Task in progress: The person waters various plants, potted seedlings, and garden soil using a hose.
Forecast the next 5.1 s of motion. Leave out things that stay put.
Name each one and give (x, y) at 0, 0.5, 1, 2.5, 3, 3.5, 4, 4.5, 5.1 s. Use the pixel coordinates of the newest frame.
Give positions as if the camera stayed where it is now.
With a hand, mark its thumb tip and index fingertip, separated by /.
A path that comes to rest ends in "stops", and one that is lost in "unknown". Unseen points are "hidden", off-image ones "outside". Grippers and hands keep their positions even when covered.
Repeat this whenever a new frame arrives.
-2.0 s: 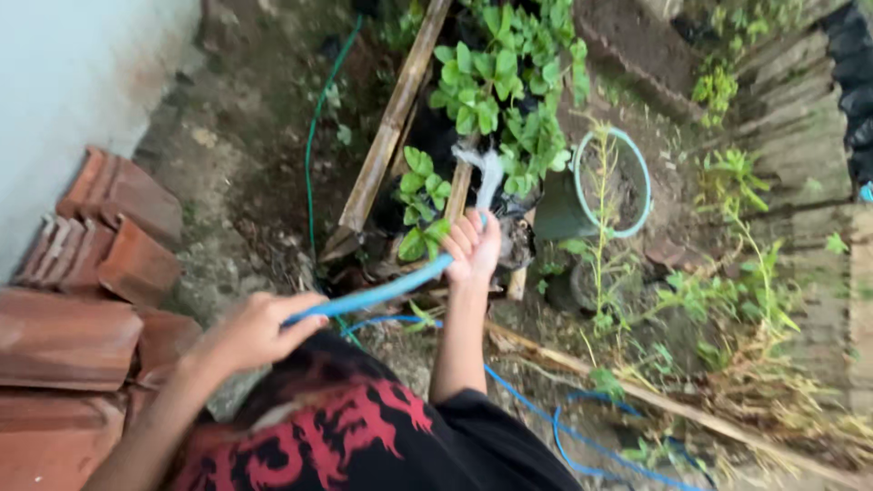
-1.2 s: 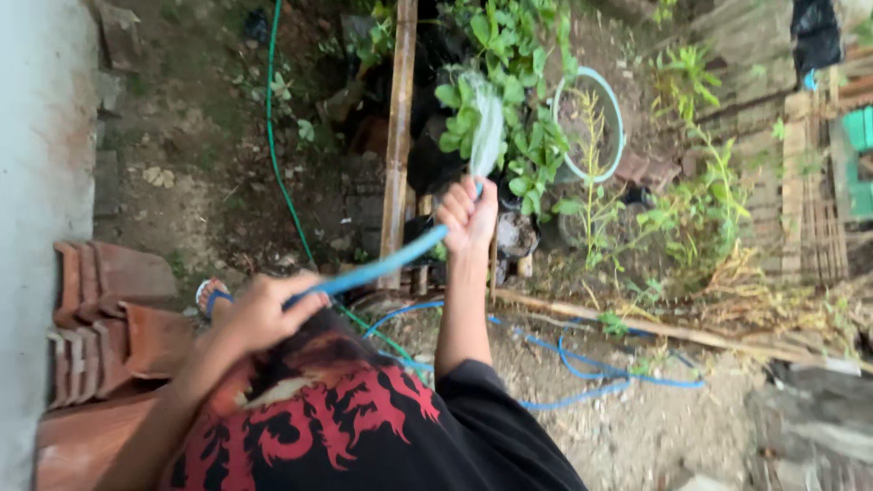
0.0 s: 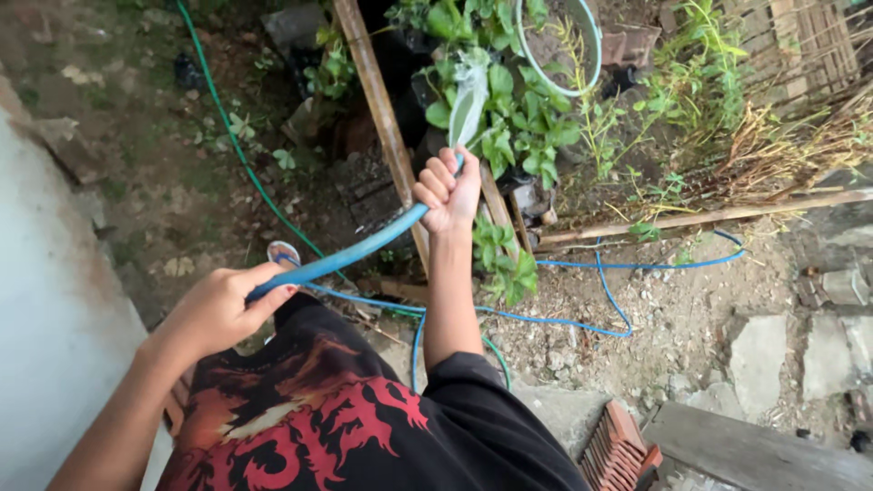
blue garden hose: (352, 254) (370, 119) (331, 24) outside outside outside outside outside outside
left hand: (287, 291)/(292, 276) (318, 141)/(313, 144) (285, 63)/(291, 70) unknown
right hand: (463, 145)/(457, 171) (454, 36)/(449, 56) outside outside outside outside outside outside outside

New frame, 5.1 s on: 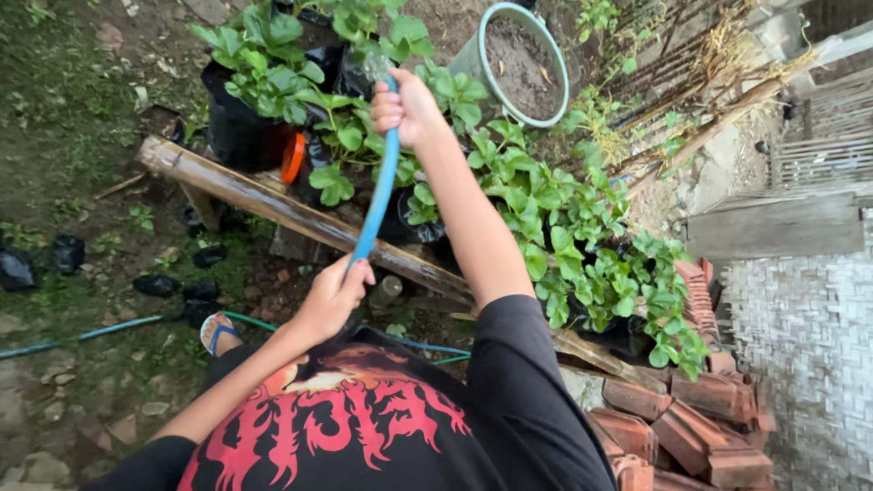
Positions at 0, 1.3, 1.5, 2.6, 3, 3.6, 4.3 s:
blue garden hose: (381, 199) (373, 182) (367, 200) (408, 247) (426, 277) (456, 307) (486, 359)
left hand: (362, 266)/(365, 284) (369, 248)/(375, 266) (373, 268)/(379, 281) (408, 317)/(404, 314) (424, 347)/(416, 341) (428, 368)/(418, 364) (437, 390)/(428, 384)
right hand: (389, 68)/(390, 89) (348, 37)/(356, 58) (315, 61)/(323, 82) (359, 124)/(364, 148) (379, 161)/(384, 190) (438, 200)/(442, 223) (510, 269)/(507, 286)

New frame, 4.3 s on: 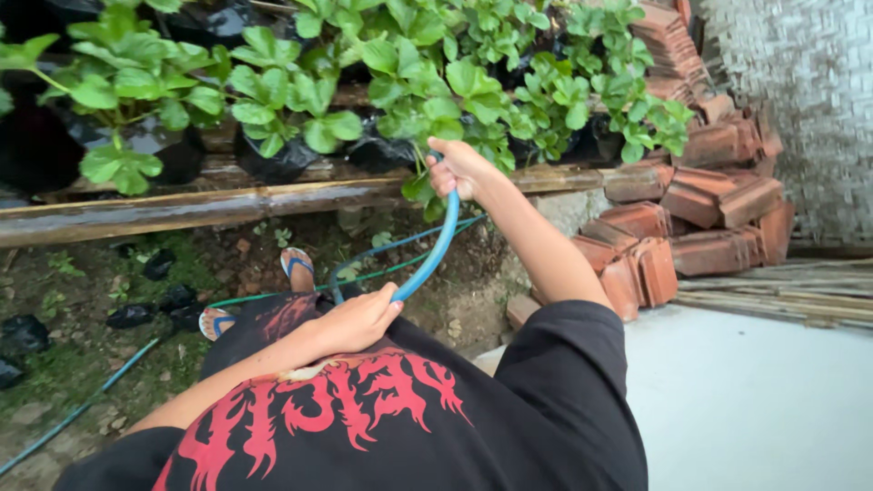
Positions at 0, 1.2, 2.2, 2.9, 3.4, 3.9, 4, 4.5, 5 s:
blue garden hose: (439, 250) (475, 250) (404, 164) (348, 140) (347, 129) (371, 130) (379, 126) (366, 124) (350, 130)
left hand: (397, 307)/(388, 304) (431, 282)/(425, 278) (376, 238)/(371, 238) (348, 224)/(347, 223) (334, 206)/(334, 205) (190, 31)/(187, 19) (181, 22)/(175, 2) (175, 19)/outside (190, 16)/(195, 17)
right hand: (428, 139)/(433, 160) (508, 155)/(505, 172) (384, 30)/(390, 56) outside/(286, 15) outside/(285, 2) outside/(341, 30) outside/(357, 31) outside/(332, 32) (277, 6)/(296, 43)

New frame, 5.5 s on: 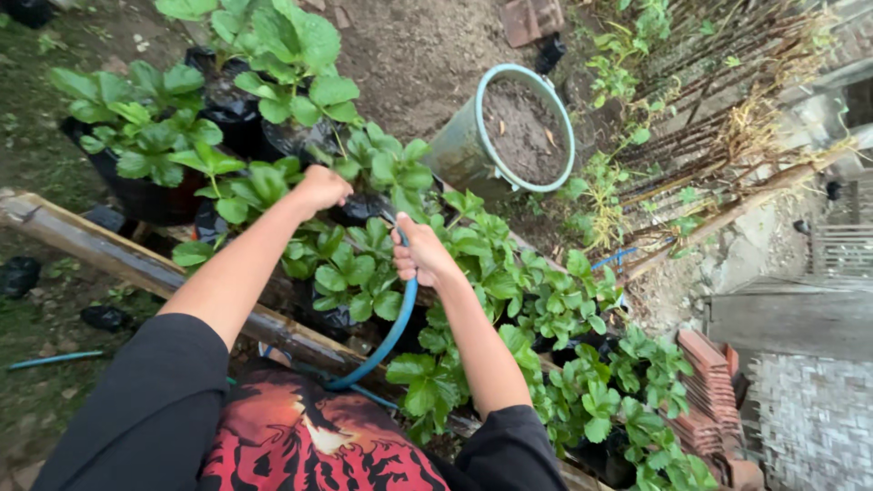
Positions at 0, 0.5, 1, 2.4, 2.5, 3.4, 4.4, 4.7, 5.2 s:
blue garden hose: (401, 322) (400, 325) (389, 315) (286, 343) (324, 258) (242, 282) (282, 263) (287, 281) (287, 292)
left hand: (348, 187)/(349, 190) (346, 166)/(344, 167) (338, 200)/(339, 198) (315, 262)/(303, 250) (317, 272)/(314, 271) (238, 190)/(261, 210) (243, 224)/(260, 236) (158, 211)/(162, 195) (160, 185)/(158, 181)
right hand: (401, 213)/(400, 239) (401, 213)/(400, 241) (381, 207)/(383, 236) (322, 168)/(317, 200) (327, 173)/(321, 206) (274, 116)/(292, 145) (199, 152)/(206, 187) (211, 171)/(213, 201) (213, 183)/(194, 173)

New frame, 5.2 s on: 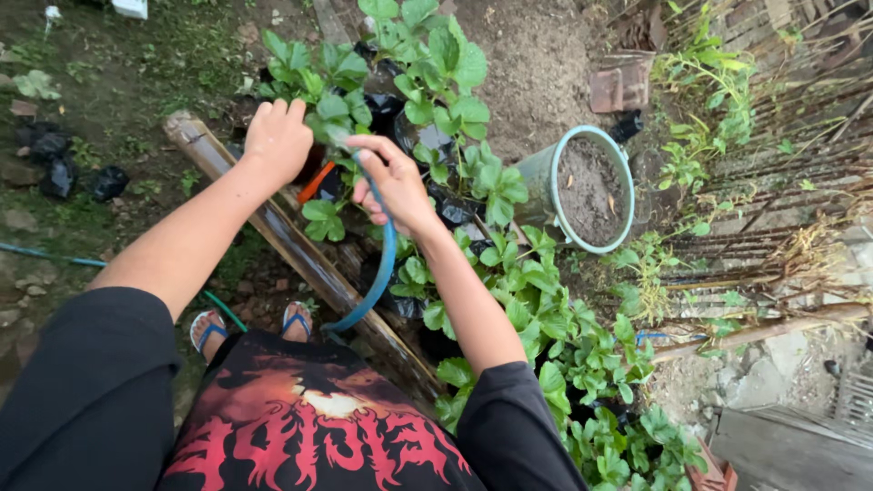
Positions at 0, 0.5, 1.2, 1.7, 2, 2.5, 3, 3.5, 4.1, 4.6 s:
blue garden hose: (386, 265) (374, 259) (354, 282) (274, 256) (226, 250) (164, 230) (175, 202) (170, 201) (178, 192) (180, 194)
left hand: (296, 143)/(295, 139) (321, 147)/(324, 124) (304, 145)/(311, 128) (161, 176)/(140, 143) (67, 238)/(59, 208) (162, 231)/(177, 215) (200, 234)/(207, 227) (204, 242)/(198, 229) (205, 257)/(212, 253) (206, 263)/(214, 260)
right hand: (364, 154)/(349, 142) (365, 141)/(345, 165) (319, 166)/(340, 208) (262, 131)/(268, 172) (209, 137)/(214, 175) (114, 123)/(126, 162) (86, 84)/(106, 119) (45, 41)/(77, 87) (62, 1)/(93, 50) (70, 6)/(102, 53)

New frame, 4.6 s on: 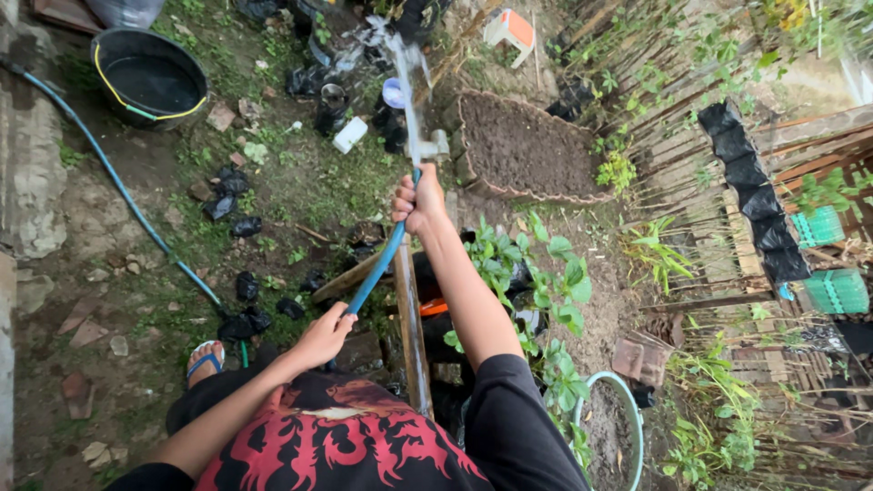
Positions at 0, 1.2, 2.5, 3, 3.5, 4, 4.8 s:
blue garden hose: (381, 267) (372, 271) (371, 276) (371, 278) (369, 282) (370, 275) (405, 248)
left hand: (352, 318)/(352, 318) (345, 321)/(346, 322) (345, 327)/(344, 330) (343, 329)/(342, 333) (342, 331)/(341, 335) (341, 323)/(342, 326) (372, 297)/(372, 299)
right hand: (417, 162)/(415, 186) (407, 164)/(404, 185) (409, 169)/(405, 192) (411, 175)/(407, 195) (408, 175)/(405, 197) (430, 176)/(420, 199) (476, 141)/(465, 166)

